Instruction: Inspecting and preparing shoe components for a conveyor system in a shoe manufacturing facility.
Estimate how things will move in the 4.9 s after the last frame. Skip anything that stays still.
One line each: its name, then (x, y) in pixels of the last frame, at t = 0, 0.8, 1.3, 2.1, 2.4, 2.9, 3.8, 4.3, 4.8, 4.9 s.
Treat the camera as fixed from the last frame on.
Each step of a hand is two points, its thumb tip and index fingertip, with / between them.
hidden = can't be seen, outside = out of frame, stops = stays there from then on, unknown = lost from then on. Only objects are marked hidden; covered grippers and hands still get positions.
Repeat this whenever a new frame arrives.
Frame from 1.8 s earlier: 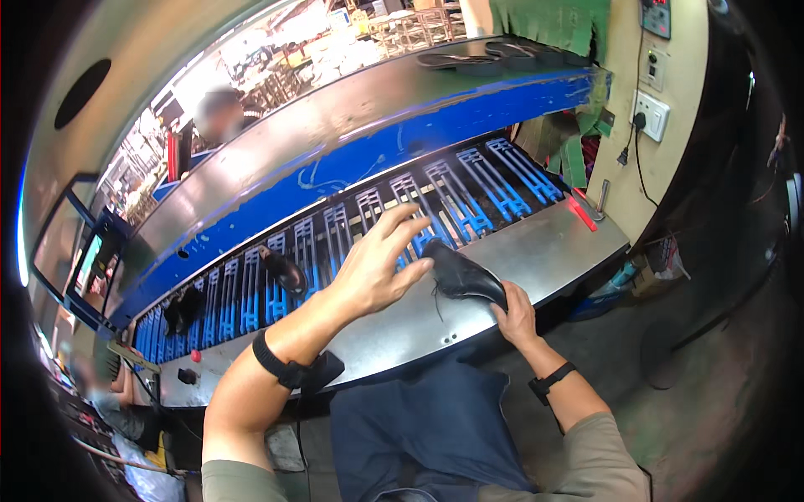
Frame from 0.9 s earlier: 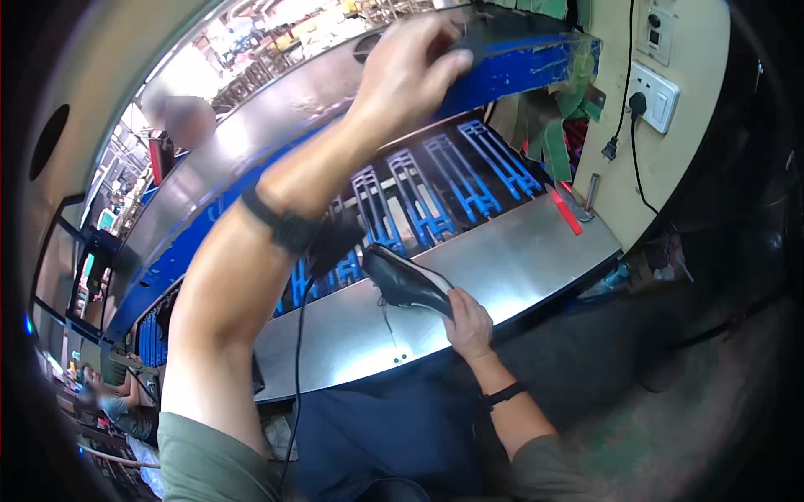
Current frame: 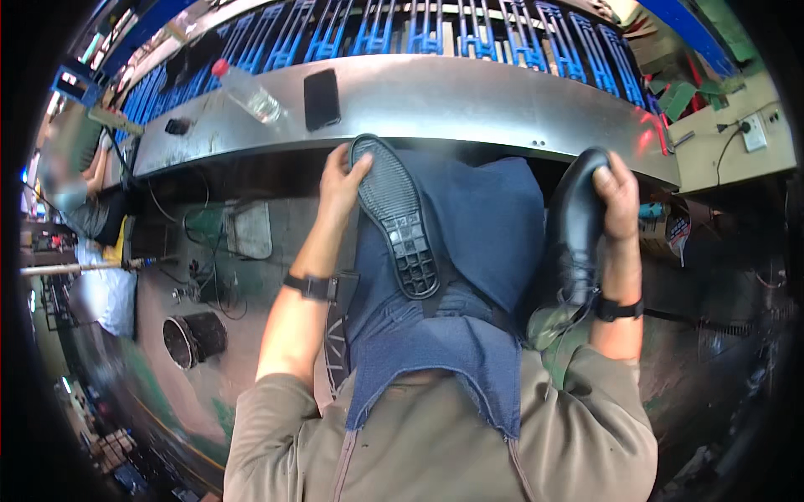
black leather lace-up shoe: (575, 238) (516, 249) (497, 263) (502, 264) (503, 270) (516, 266) (545, 241) (526, 221) (439, 231) (452, 237)
black rubber shoe sole: (396, 216) (421, 213) (491, 197) (501, 200) (507, 206) (540, 197) (552, 190) (524, 153) (491, 184) (497, 175)
left hand: (364, 155)/(352, 147) (348, 136)/(421, 133) (446, 176)/(503, 186) (451, 183)/(510, 192) (460, 194)/(513, 200) (513, 267)/(516, 184) (545, 257)/(538, 166) (541, 266)/(495, 145) (420, 177)/(449, 180) (431, 182)/(460, 183)
right hand: (596, 168)/(585, 160) (546, 248)/(510, 245) (533, 257)/(478, 245) (535, 254)/(481, 247) (535, 257)/(480, 252) (544, 259)/(487, 252) (539, 226)/(508, 222) (552, 207)/(503, 195) (488, 217)/(501, 203) (482, 207)/(490, 165)

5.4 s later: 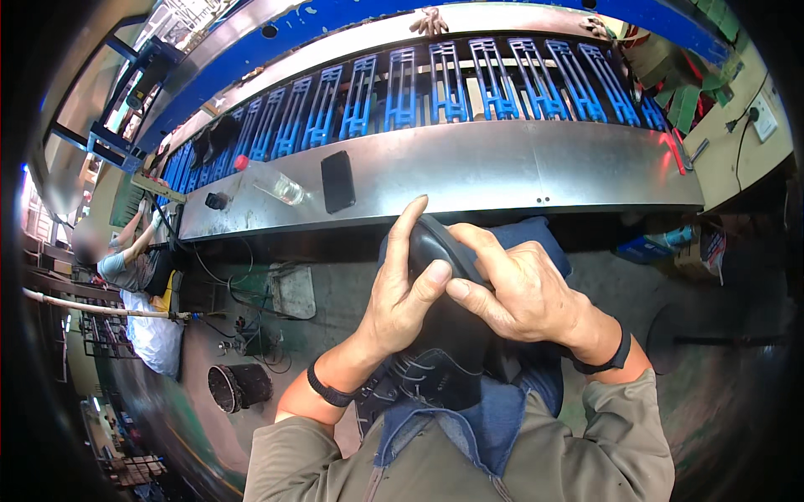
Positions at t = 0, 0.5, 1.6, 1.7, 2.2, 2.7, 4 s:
black leather lace-up shoe: (446, 326) (448, 332) (461, 309) (468, 282) (468, 247) (471, 225) (492, 285)
black rubber shoe sole: (460, 254) (454, 265) (492, 270) (489, 276) (473, 305) (477, 267) (488, 308)
left hand: (444, 267)/(420, 203) (444, 275)/(426, 212) (447, 244)/(465, 244) (443, 224)/(474, 233) (462, 296)/(447, 263) (476, 266)/(461, 239) (479, 270)/(505, 256)
right hand: (451, 290)/(454, 226) (465, 290)/(448, 241) (490, 350)/(473, 316) (476, 347)/(440, 334) (460, 269)/(457, 225) (487, 263)/(491, 231) (512, 284)/(485, 277)

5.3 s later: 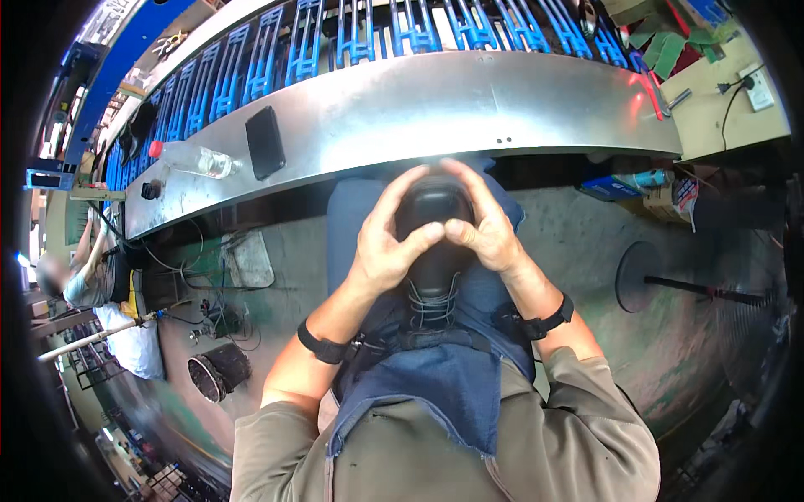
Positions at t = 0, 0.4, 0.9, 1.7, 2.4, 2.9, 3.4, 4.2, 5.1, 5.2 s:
black leather lace-up shoe: (435, 257) (433, 237) (395, 256) (492, 253) (290, 46) stops
black rubber shoe sole: (435, 183) (430, 163) (422, 227) (508, 225) hidden hidden hidden hidden hidden hidden
black leather lace-up shoe: (588, 18) (588, 18) (588, 18) (574, 5) outside (582, 13) (593, 93) (613, 79) (579, 88) (593, 101)
black rubber shoe sole: hidden hidden hidden hidden hidden hidden hidden hidden (356, 258) (338, 256)
left hand: (438, 230)/(417, 173) (436, 199)/(415, 164) (364, 228)/(379, 214) (449, 280)/(491, 222) (301, 42)/(291, 37) (333, 110)/(319, 74) outside unknown
right hand: (444, 229)/(444, 163) (441, 194)/(441, 160) (434, 263)/(437, 222) (549, 225)/(520, 223) (569, 27)/(585, 28) (593, 28)/(590, 35) (584, 134)/(601, 115) (577, 128)/(597, 113) (586, 126)/(598, 102) (600, 110)/(612, 86)

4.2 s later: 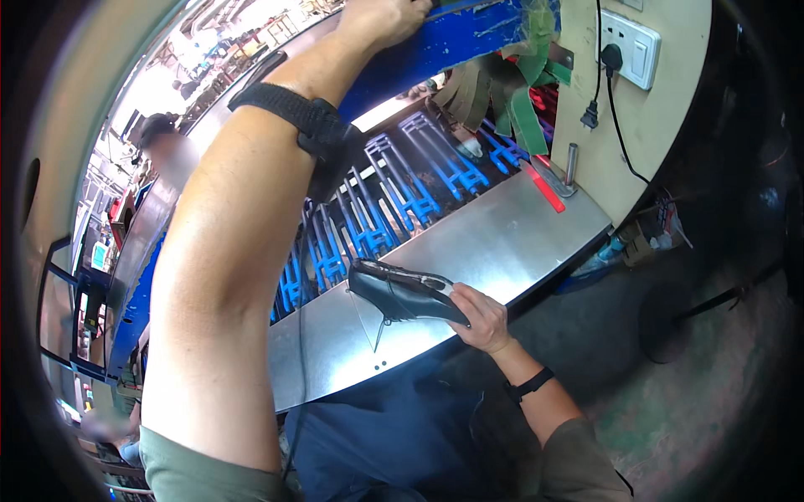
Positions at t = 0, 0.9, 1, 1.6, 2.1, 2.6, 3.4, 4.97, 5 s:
black leather lace-up shoe: (404, 294) (391, 312) (364, 354) outside outside outside outside outside outside
black rubber shoe sole: hidden (308, 465) (298, 463) (312, 470) (273, 482) (283, 479) (293, 485) (334, 460) (335, 460)
left hand: (426, 3)/outside outside/(363, 501) outside/(363, 499) (266, 446)/(259, 440) (226, 451)/(246, 436) (229, 475)/(269, 470) (241, 496)/(284, 482) outside/(292, 468) outside/(299, 466)
right hand: (451, 314)/(456, 293) (453, 312)/(449, 284) (416, 326)/(405, 304) (353, 458)/(359, 437) (431, 471)/(401, 483) outside/(328, 489) outside/(335, 489) (370, 472)/(342, 473) (369, 471)/(340, 472)

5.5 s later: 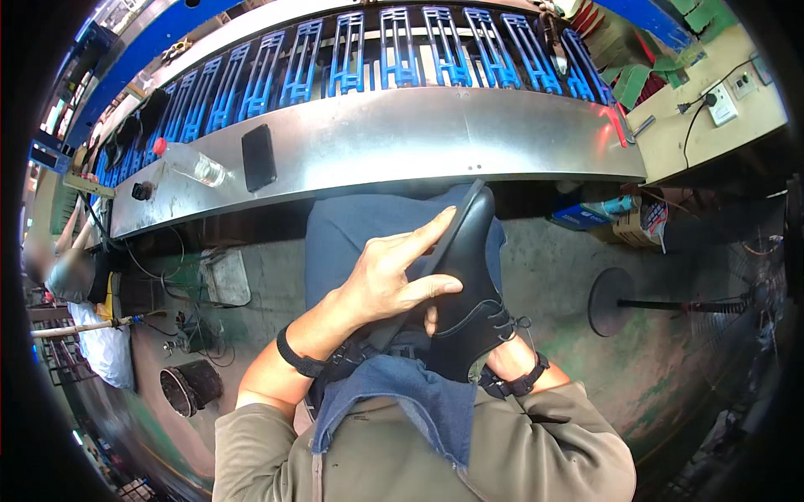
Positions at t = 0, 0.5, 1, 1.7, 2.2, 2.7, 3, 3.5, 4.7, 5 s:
black leather lace-up shoe: (467, 289) (440, 260) (361, 290) (369, 302) (366, 295) (360, 228) (401, 240) (398, 199) (421, 226) (438, 267)
black rubber shoe sole: (433, 257) (407, 233) (402, 246) (407, 262) (405, 270) (357, 304) (403, 297) (400, 237) (418, 281) (446, 306)
left hand: (454, 290)/(449, 210) (448, 279)/(409, 193) (339, 234)/(373, 222) (343, 248)/(385, 238) (335, 230)/(379, 241) (306, 277)/(323, 236) (401, 303)/(389, 273) (399, 242)/(385, 211) (418, 248)/(435, 235) (415, 336)/(402, 249)
right hand: (434, 281)/(441, 239) (478, 247)/(432, 245) (392, 266)/(406, 218) (385, 299)/(394, 230) (411, 350)/(409, 297) (343, 269)/(337, 173) (388, 240)/(389, 194) (408, 239)/(416, 206) (431, 260)/(411, 253) (453, 280)/(442, 264)

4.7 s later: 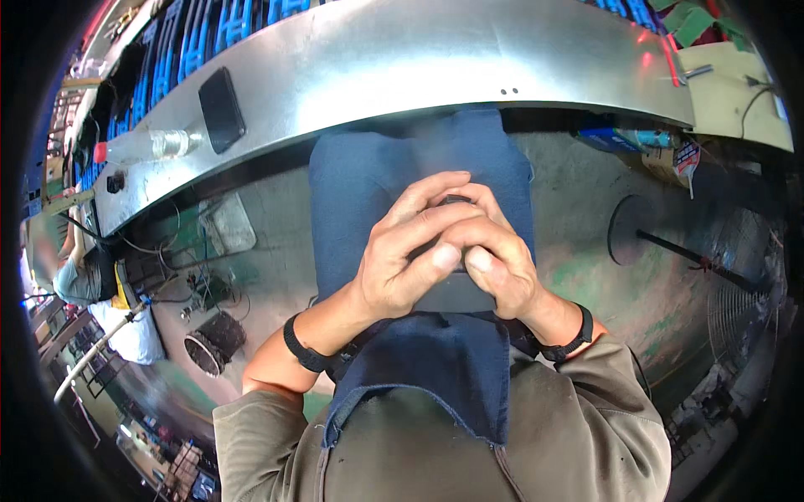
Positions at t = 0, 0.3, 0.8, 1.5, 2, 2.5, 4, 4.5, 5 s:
black leather lace-up shoe: (452, 207) (507, 358) (523, 399) (443, 394) (398, 338) (473, 307) (532, 302) (563, 202) outside
black rubber shoe sole: (452, 295) (487, 321) (444, 285) (370, 281) (447, 234) hidden (509, 235) hidden hidden
left hand: (452, 255)/(471, 212) (444, 333)/(422, 221) (440, 304)/(437, 224) (438, 329)/(317, 194) (376, 293)/(376, 205) (451, 244)/(410, 168) (435, 285)/(480, 236) (477, 250)/(506, 170) outside
right hand: (470, 264)/(438, 247) (500, 293)/(483, 261) (554, 326)/(491, 222) (474, 344)/(463, 217) (406, 279)/(433, 203) (459, 226)/(466, 125) (564, 258)/(540, 233) (594, 163)/(546, 160) outside

